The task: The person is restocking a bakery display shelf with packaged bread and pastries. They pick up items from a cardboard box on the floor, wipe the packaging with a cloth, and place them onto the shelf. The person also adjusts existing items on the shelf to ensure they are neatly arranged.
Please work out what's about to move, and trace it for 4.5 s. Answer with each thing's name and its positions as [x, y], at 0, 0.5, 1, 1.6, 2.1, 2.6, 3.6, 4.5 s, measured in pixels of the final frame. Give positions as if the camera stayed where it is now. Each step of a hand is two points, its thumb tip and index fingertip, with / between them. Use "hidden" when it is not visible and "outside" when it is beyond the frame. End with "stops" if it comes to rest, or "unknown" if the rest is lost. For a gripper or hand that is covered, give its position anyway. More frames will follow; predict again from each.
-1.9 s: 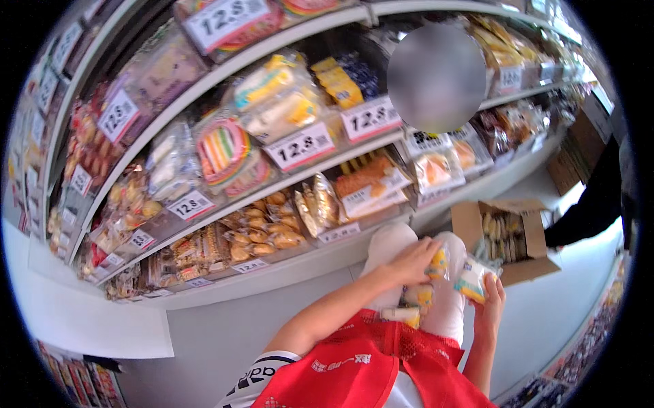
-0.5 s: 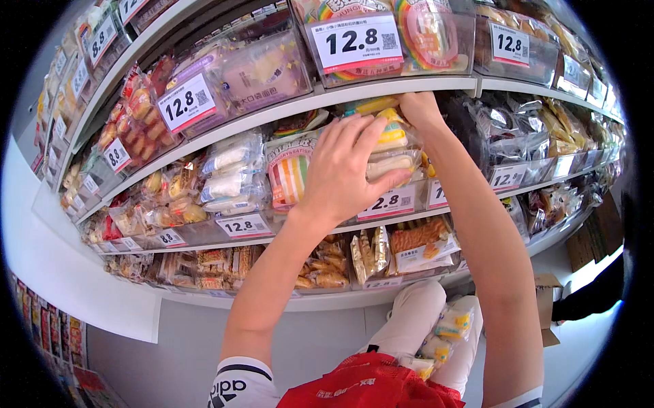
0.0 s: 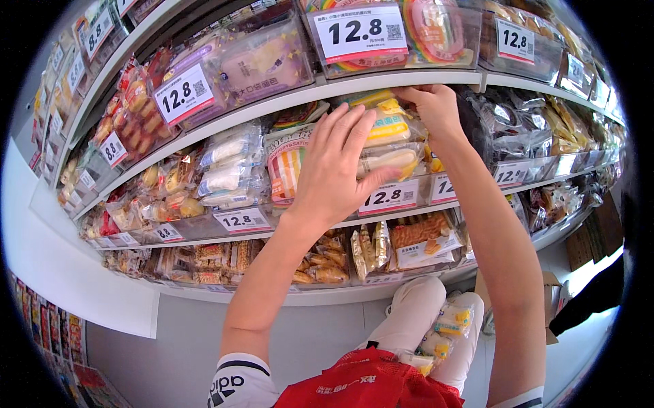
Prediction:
yellow and white bread packet: [456, 317] [456, 317] [455, 319] [469, 313] [460, 320] [440, 315] [468, 128] hidden
left hand: [396, 173]/[371, 113] [399, 233]/[385, 189] [434, 332]/[447, 307] [456, 326]/[457, 309] [454, 307]/[454, 295] [433, 309]/[434, 283] [371, 198]/[332, 131] [395, 160]/[369, 96]
right hand: [398, 90]/[396, 87] [469, 157]/[465, 143] outside [488, 321]/[490, 312] [476, 315]/[470, 311] [446, 340]/[461, 289] [490, 136]/[480, 119] [388, 60]/[387, 51]

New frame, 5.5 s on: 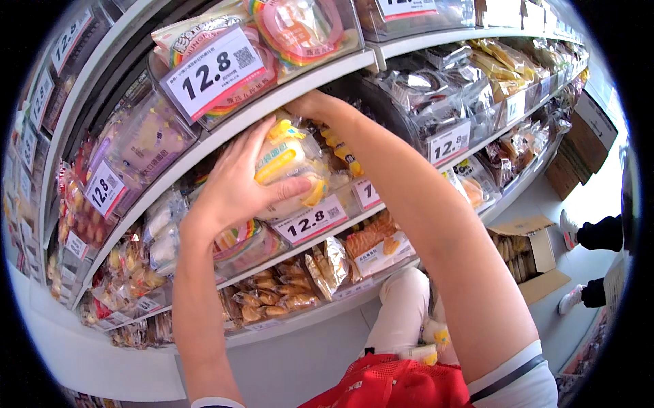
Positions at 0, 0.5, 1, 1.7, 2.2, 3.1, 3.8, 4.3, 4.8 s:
yellow and white bread packet: [436, 334] [436, 334] [435, 332] [448, 327] [422, 322] [395, 322] [271, 148] [272, 135] [252, 142]
left hand: [302, 184]/[267, 119] [355, 282]/[321, 229] [418, 337]/[432, 313] [448, 323]/[447, 301] [400, 297]/[407, 289] [363, 289]/[367, 275] [249, 188]/[236, 162] [286, 184]/[267, 162] [276, 176]/[236, 147]
right hand: [260, 101]/[251, 86] [472, 194]/[460, 153] [456, 329]/[460, 324] [476, 304]/[476, 310] [443, 308]/[439, 311] [403, 347]/[408, 300] [307, 153]/[301, 115] [304, 135]/[300, 112] [293, 129]/[287, 116]

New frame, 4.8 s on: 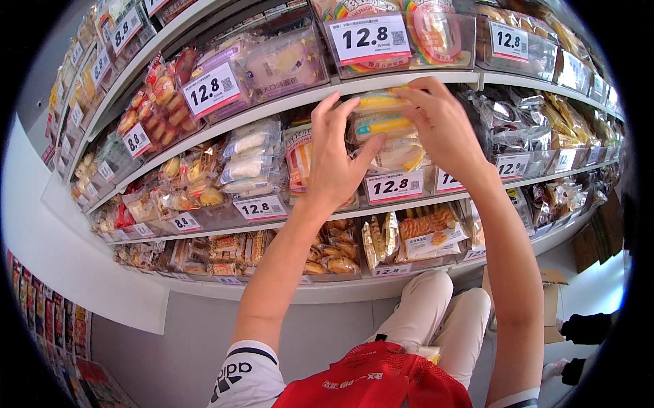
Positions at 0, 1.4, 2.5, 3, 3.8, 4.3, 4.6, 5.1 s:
yellow and white bread packet: [426, 354] [421, 351] [478, 347] [513, 317] [481, 317] [469, 314] [499, 262] [459, 114]
yellow and white bread packet: hidden hidden [429, 341] [436, 357] [430, 349] stops
left hand: [385, 138]/[358, 103] [411, 335]/[414, 325] [430, 343]/[439, 331] [437, 354]/[439, 347] [460, 296]/[465, 295] [446, 288]/[455, 283] [436, 274]/[432, 234] [363, 133]/[325, 101]
right hand: [409, 107]/[406, 96] [431, 359]/[431, 352] [489, 349]/[489, 346] [532, 315]/[525, 314] [497, 319]/[507, 304] [459, 336]/[475, 304] [491, 281]/[502, 251] [467, 130]/[470, 113]

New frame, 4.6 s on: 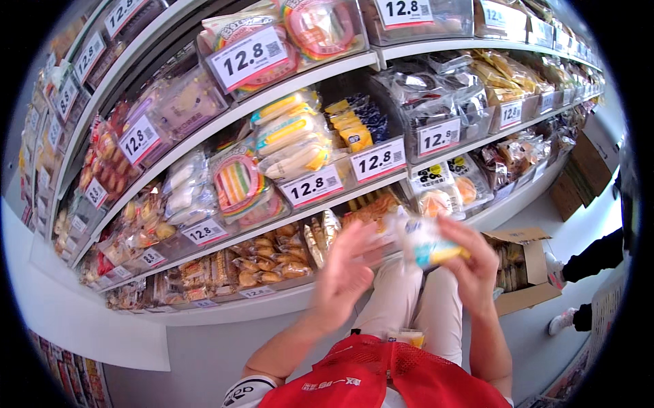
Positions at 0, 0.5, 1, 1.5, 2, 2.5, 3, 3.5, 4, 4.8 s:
yellow and white bread packet: [432, 242] [359, 101] [333, 86] hidden hidden hidden hidden hidden hidden hidden
left hand: [364, 265]/[358, 226] [270, 146]/[239, 122] [263, 124]/[250, 105] [268, 112]/[268, 103] [277, 116]/[271, 107] [280, 114]/[274, 102] [279, 110]/[273, 107] [283, 108]/[274, 105] [256, 135]/[240, 122] [394, 338]/[401, 313]
right hand: [439, 261]/[442, 228] [378, 113]/[382, 95] [338, 94]/[349, 70] [328, 82]/[331, 71] [324, 74]/[324, 64] [304, 78]/[301, 65] [305, 78]/[308, 66] [315, 74]/[313, 68] [364, 94]/[356, 83] [418, 340]/[422, 334]

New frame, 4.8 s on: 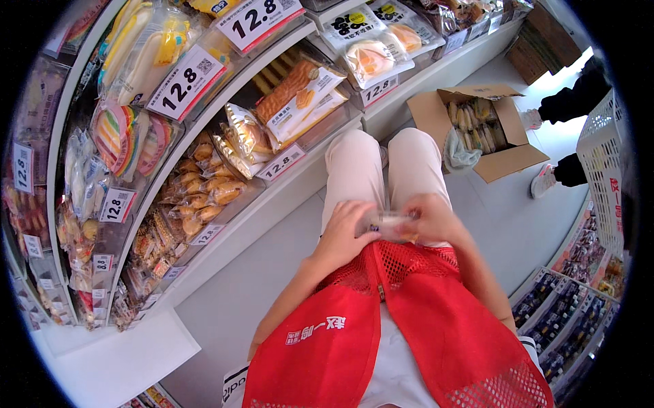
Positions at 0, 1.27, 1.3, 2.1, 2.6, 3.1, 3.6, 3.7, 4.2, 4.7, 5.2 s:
yellow and white bread packet: [389, 224] [120, 67] [107, 51] [114, 40] [118, 37] [114, 36] [118, 28] [123, 25] [119, 29] stops
left hand: [373, 232]/[371, 201] [159, 109]/[100, 71] [140, 94]/[90, 65] [137, 62]/[108, 57] [123, 56]/[105, 51] [115, 69]/[101, 62] [111, 71]/[101, 63] [114, 67]/[105, 59] [180, 140]/[126, 128] [370, 212]/[362, 181] [369, 208]/[359, 179]
right hand: [402, 228]/[404, 219] outside outside [151, 26]/[131, 7] [146, 19]/[137, 7] [161, 12]/[135, 8] [163, 27]/[135, 16] [167, 34]/[139, 21] [385, 60]/[370, 38] [432, 196]/[436, 178] [470, 161]/[470, 153]

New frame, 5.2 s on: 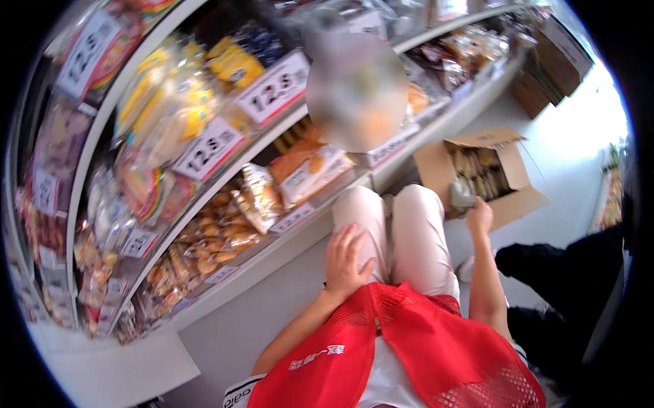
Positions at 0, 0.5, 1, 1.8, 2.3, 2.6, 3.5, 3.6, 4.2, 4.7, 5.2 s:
gray-green cleaning cloth: [462, 196] [416, 228] [378, 235] [348, 230] [349, 237] [344, 244] [361, 221] [363, 225] [370, 223] [389, 226] [400, 227]
left hand: [372, 259]/[363, 233] [379, 246]/[377, 216] [355, 229]/[350, 215] [321, 220]/[318, 213] [319, 222]/[302, 201] [314, 225]/[315, 215] [321, 250]/[309, 219] [317, 247]/[308, 221] [314, 217]/[305, 222] [378, 235]/[376, 224] [384, 254]/[381, 229]
right hand: [471, 208]/[471, 200] [448, 210]/[437, 205] [411, 207]/[389, 218] [402, 221]/[382, 215] [389, 229]/[393, 212] [399, 218]/[393, 215] [425, 220]/[429, 196] [428, 220]/[432, 201] [429, 203]/[433, 206] [404, 220]/[400, 212] [408, 221]/[411, 202]

